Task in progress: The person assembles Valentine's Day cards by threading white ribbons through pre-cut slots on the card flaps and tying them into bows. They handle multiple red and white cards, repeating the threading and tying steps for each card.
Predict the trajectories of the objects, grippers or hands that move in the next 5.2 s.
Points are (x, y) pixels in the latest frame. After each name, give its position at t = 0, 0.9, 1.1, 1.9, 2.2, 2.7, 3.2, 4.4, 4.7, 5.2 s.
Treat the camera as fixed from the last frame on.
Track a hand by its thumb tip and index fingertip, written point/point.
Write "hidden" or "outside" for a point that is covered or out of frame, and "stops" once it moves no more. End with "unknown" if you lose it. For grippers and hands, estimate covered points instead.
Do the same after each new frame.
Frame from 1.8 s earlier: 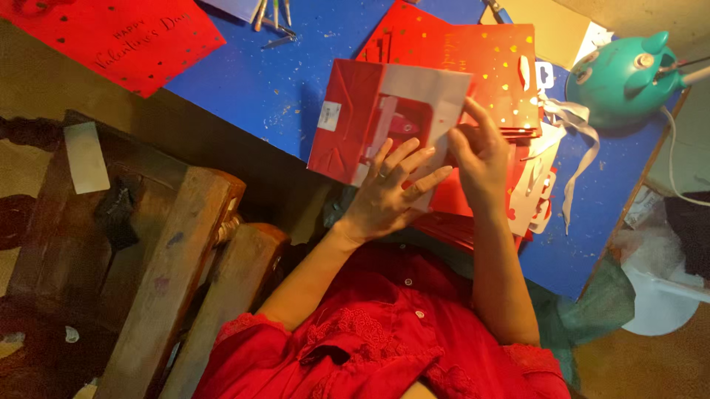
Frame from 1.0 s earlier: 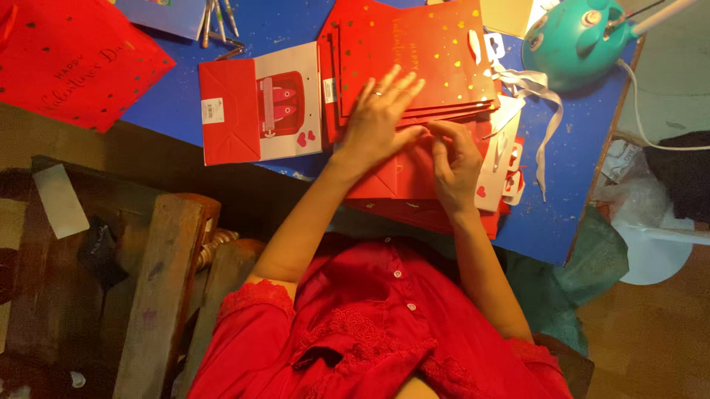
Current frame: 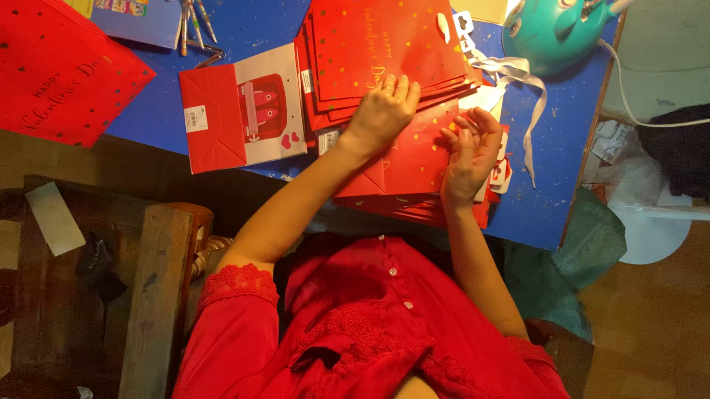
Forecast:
red Valentine's gift bag with gold hearts: (386, 47) (390, 118) (390, 121) (382, 127) (377, 129) (372, 141) (372, 143) (369, 146) stops
stack of red Valentine's gift bags: (383, 94) (398, 81) stops
white ribbon: (443, 28) (452, 123) (448, 119) (432, 145) (422, 142) (416, 150) (416, 159) (410, 151) (423, 149) (407, 144)
left hand: (419, 90)/(419, 74) (453, 124)/(447, 103) (454, 108)/(450, 103) (439, 144)/(439, 147) (424, 141)/(421, 139) (430, 141)/(426, 128) (420, 141)/(415, 135) (420, 136)/(420, 133) (437, 159)/(434, 139) (417, 133)/(413, 132)
right hand: (467, 112)/(482, 88) (465, 148)/(469, 124) (444, 163)/(446, 137) (430, 155)/(437, 128) (434, 155)/(438, 157) (447, 138)/(449, 138) (444, 146)/(440, 145) (439, 143)/(430, 140) stops

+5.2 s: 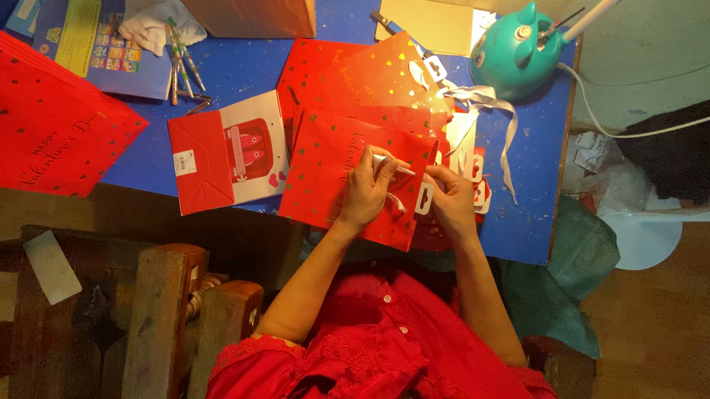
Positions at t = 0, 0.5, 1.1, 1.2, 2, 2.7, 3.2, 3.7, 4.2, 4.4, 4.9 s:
white ribbon: (388, 172) (386, 177) (391, 180) (391, 180) (387, 186) (353, 186) (331, 149) stops
left hand: (399, 160)/(396, 159) (399, 164)/(395, 161) (409, 174)/(397, 169) (410, 174)/(399, 167) (404, 179)/(400, 173) (349, 152)/(339, 128) (419, 223)/(410, 195) (411, 202)/(396, 205) stops
right hand: (420, 171)/(413, 167) (421, 174)/(414, 169) (421, 175)/(415, 168) (421, 176)/(416, 168) (422, 178)/(418, 174) (420, 178)/(417, 169) (435, 196)/(429, 185) (412, 219)/(413, 201) (409, 214)/(410, 204) (415, 209)/(415, 203) (408, 213)/(410, 199)

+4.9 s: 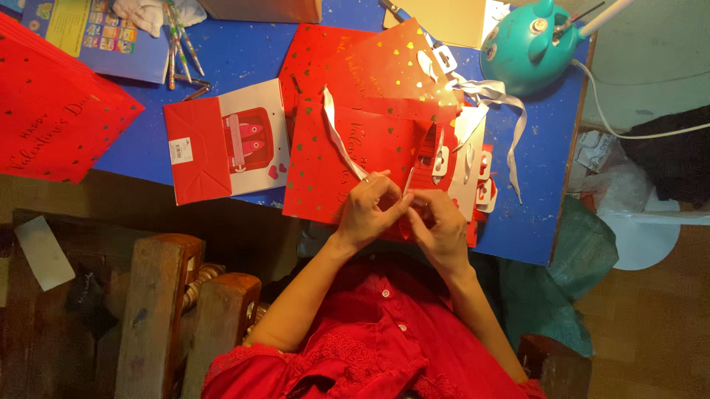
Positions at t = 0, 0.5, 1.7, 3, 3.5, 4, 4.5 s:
white ribbon: (338, 143) (363, 159) (430, 192) (480, 184) stops
right hand: (411, 209)/(413, 195) (412, 209)/(418, 193) (442, 193)/(450, 186) (410, 200)/(410, 195) (413, 201)/(416, 195) stops

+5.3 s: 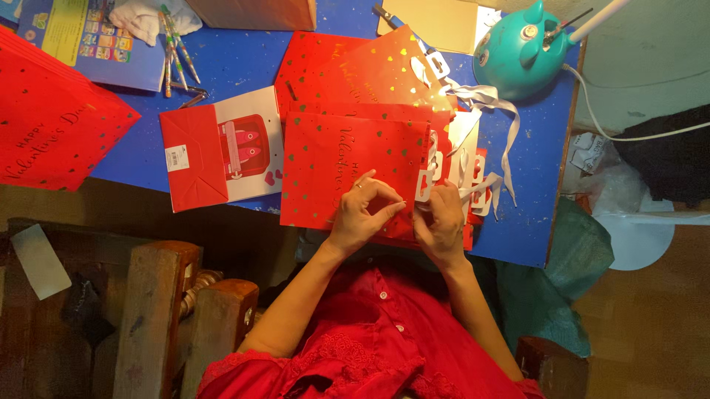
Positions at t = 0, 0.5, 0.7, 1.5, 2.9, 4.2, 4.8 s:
red Valentine's gift bag with gold hearts: (354, 174) (353, 174) (354, 174) (351, 169) (366, 158) (359, 172) (362, 177)
white ribbon: (478, 186) (477, 187) (478, 187) (529, 146) stops
white ribbon: hidden hidden hidden hidden (425, 147) (413, 190) (404, 206)
left hand: (401, 205)/(393, 202) (401, 207)/(392, 205) (408, 214)/(397, 198) (393, 212)/(396, 179) (409, 170)/(409, 163) (407, 192)/(405, 191) (395, 211)/(398, 214)
right hand: (416, 206)/(417, 198) (417, 206)/(415, 203) (423, 206)/(420, 203) (427, 186)/(420, 158) (408, 193)/(421, 163) (429, 198)/(455, 174) (417, 206)/(413, 189)

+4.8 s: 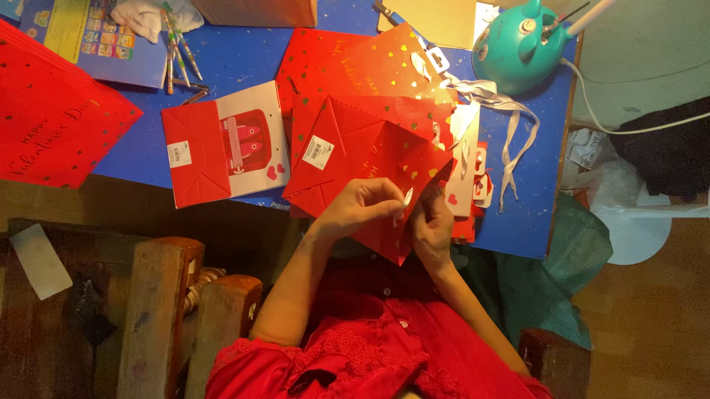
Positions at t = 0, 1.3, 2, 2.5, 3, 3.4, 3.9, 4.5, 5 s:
white ribbon: (406, 199) (398, 194) (395, 200) (385, 200) (381, 190) (381, 190) (390, 199) (394, 196) (386, 198)
left hand: (397, 205)/(400, 208) (399, 193)/(401, 202) (404, 189)/(404, 183) (383, 180)/(383, 182) (401, 187)/(397, 175) (398, 182)/(392, 178) (412, 190)/(410, 178) (412, 193)/(407, 177) (404, 189)/(400, 185)
right hand: (418, 200)/(414, 183) (418, 190)/(414, 190) (422, 191)/(419, 180) (414, 192)/(413, 193) (416, 190)/(413, 193) (418, 188)/(413, 192) (423, 184)/(415, 184) (425, 188)/(420, 182) (417, 188)/(417, 187)

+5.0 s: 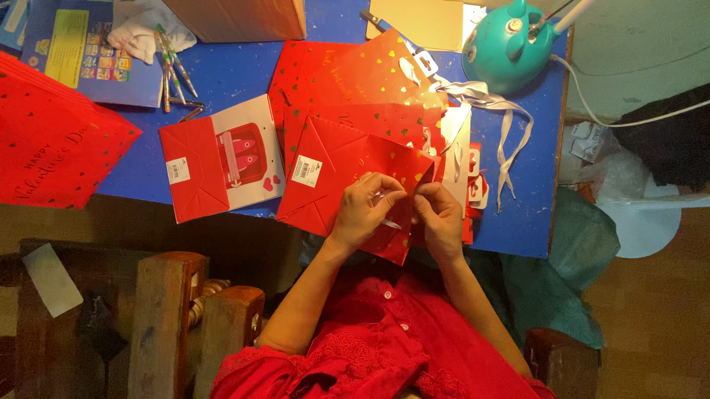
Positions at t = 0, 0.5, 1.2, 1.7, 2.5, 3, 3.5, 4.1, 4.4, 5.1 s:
red Valentine's gift bag with gold hearts: (354, 186) (355, 186) (355, 187) (359, 188) (354, 172) stops
white ribbon: (384, 203) (387, 210) (390, 212) (358, 219) (319, 160) (314, 160) (314, 186) (311, 197) (313, 198) (417, 196)
left hand: (401, 193)/(397, 189) (402, 194)/(401, 186) (404, 198)/(403, 187) (359, 168)/(352, 157) (404, 203)/(393, 200) (394, 192)/(384, 195) stops
right hand: (414, 192)/(414, 190) (413, 191)/(412, 191) (412, 192)/(412, 192) (420, 189)/(415, 176) (422, 191)/(417, 175) (395, 220)/(395, 204) (411, 209)/(409, 204) (397, 216)/(396, 201) (408, 211)/(413, 207) (429, 190)/(431, 182)

